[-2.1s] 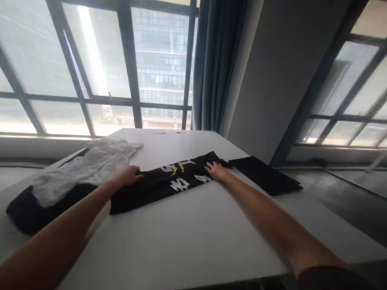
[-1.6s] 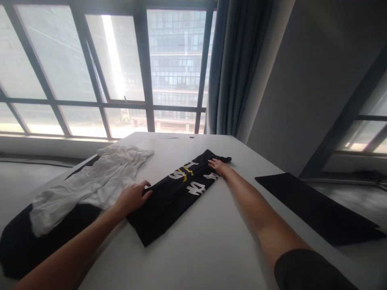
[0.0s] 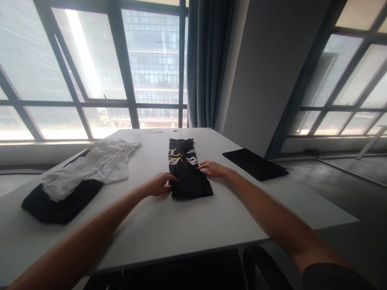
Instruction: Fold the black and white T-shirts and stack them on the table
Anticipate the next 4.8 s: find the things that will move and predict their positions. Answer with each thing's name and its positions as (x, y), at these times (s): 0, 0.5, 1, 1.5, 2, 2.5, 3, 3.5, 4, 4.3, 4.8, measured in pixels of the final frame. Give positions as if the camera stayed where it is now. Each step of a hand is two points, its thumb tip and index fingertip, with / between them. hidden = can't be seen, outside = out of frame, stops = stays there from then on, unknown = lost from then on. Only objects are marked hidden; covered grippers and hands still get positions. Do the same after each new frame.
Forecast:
left hand: (170, 188)/(180, 183) (173, 186)/(178, 187) (170, 185)/(179, 183) (174, 171)/(170, 164) (176, 180)/(176, 161) (176, 180)/(172, 167) (173, 161)/(173, 161) (170, 154)/(171, 154) (173, 161)/(173, 159) (174, 157)/(174, 156) (172, 161)/(172, 159)
right hand: (203, 172)/(196, 170) (209, 173)/(205, 174) (207, 175)/(198, 175) (195, 166)/(198, 169) (198, 164)/(192, 159) (203, 171)/(198, 167) (200, 170)/(199, 168) (200, 170)/(200, 169) (197, 167)/(195, 164) (200, 161)/(197, 157) (199, 167)/(197, 162)

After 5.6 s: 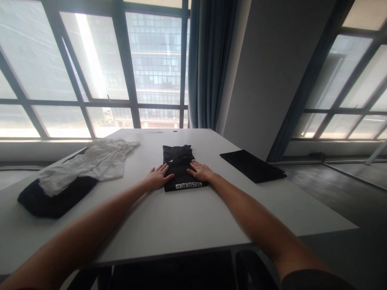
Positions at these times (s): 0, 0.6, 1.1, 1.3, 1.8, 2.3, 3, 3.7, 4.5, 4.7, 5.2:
left hand: (174, 175)/(171, 169) (178, 190)/(179, 175) (170, 183)/(173, 183) (169, 168)/(169, 170) (166, 180)/(171, 175) (167, 166)/(166, 170) (161, 167)/(161, 159) (163, 176)/(169, 169) (157, 167)/(152, 167) (155, 167)/(154, 168) (154, 168)/(155, 167)
right hand: (186, 170)/(189, 163) (190, 171)/(190, 165) (200, 173)/(194, 168) (201, 182)/(191, 171) (195, 171)/(194, 173) (188, 165)/(190, 161) (190, 164)/(190, 158) (189, 172)/(189, 166) (191, 169)/(194, 166) stops

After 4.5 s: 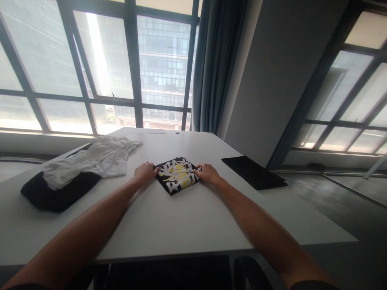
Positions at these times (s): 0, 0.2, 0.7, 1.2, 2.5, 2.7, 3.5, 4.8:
left hand: (160, 167)/(155, 167) (158, 167)/(157, 168) (157, 168)/(158, 167) (159, 168)/(159, 164) (158, 165)/(157, 165) (161, 161)/(157, 162) (157, 165)/(157, 163) (165, 163)/(163, 167)
right hand: (194, 171)/(197, 168) (194, 172)/(197, 169) (194, 171)/(195, 169) (193, 172)/(195, 169) (194, 172)/(195, 169) (194, 172)/(195, 170) (194, 173)/(195, 170) (188, 165)/(190, 165)

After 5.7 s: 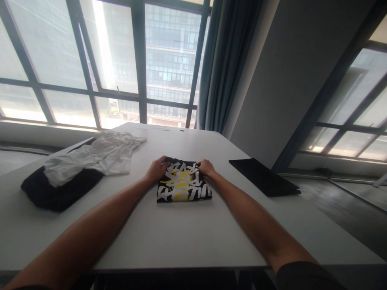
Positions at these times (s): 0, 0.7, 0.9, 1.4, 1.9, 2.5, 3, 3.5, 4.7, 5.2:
black T-shirt with white and yellow print: (183, 180) (182, 181) (182, 180) (183, 182) (182, 183) (185, 179) (189, 175) (190, 176) (207, 165) (260, 172)
left hand: (169, 163)/(171, 162) (168, 161)/(169, 157) (168, 159)/(168, 157) (178, 166)/(178, 163) (176, 170)/(167, 164) (194, 179)/(191, 168) (186, 177)/(182, 168) (187, 179)/(180, 168) (176, 171)/(175, 170) (177, 171)/(175, 172)
right hand: (195, 168)/(195, 169) (188, 160)/(190, 167) (191, 159)/(192, 164) (183, 163)/(184, 160) (182, 167)/(188, 163) (190, 167)/(190, 160) (196, 163)/(199, 157) (197, 163)/(201, 168) (215, 155)/(216, 147) (276, 173)/(291, 170)

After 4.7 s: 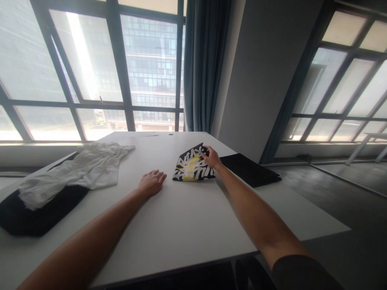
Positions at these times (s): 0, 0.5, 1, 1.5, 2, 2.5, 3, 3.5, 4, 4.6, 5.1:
black T-shirt with white and yellow print: (195, 165) (246, 166) (244, 165) (234, 162) (235, 162) stops
folded plain black T-shirt: (249, 169) (249, 169) (249, 169) (235, 173) (239, 173) stops
white T-shirt: (105, 165) (105, 165) (105, 165) (105, 165) (105, 165) (105, 165) (99, 164) (133, 171) (145, 172) (155, 166) (150, 166)
crumpled white T-shirt: (54, 182) (54, 182) (54, 182) (54, 182) (54, 182) (54, 182) (54, 182) (100, 160) (104, 163) (72, 165) (46, 174)
left hand: (165, 175)/(165, 175) (166, 176)/(165, 177) (166, 176)/(164, 176) (166, 176)/(165, 177) (167, 176)/(165, 176) (116, 172)/(112, 172) (119, 162)/(120, 165) (171, 178)/(172, 180) (138, 172)/(136, 166) (52, 168)/(42, 166) (98, 165)/(85, 162)
right hand: (203, 155)/(203, 147) (259, 165)/(271, 161) (245, 164)/(252, 164) (230, 161)/(236, 161) (220, 167)/(223, 160) (214, 162)/(217, 157) (212, 164)/(213, 162) (195, 169)/(195, 166) (178, 176)/(175, 169) (214, 162)/(211, 161) (209, 166)/(206, 161)

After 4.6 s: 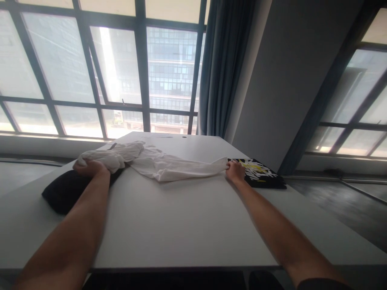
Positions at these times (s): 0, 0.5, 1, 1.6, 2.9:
white T-shirt: (171, 166) (167, 165) (169, 167) (171, 168) (160, 171)
crumpled white T-shirt: (103, 159) (83, 164) stops
left hand: (87, 159)/(79, 157) (122, 160)/(111, 157) (167, 173)/(164, 171) (170, 183)/(178, 172) (153, 161)/(148, 158)
right hand: (229, 168)/(226, 166) (223, 171)/(221, 166) (220, 174)/(216, 171) (221, 173)/(218, 172) (205, 177)/(205, 178)

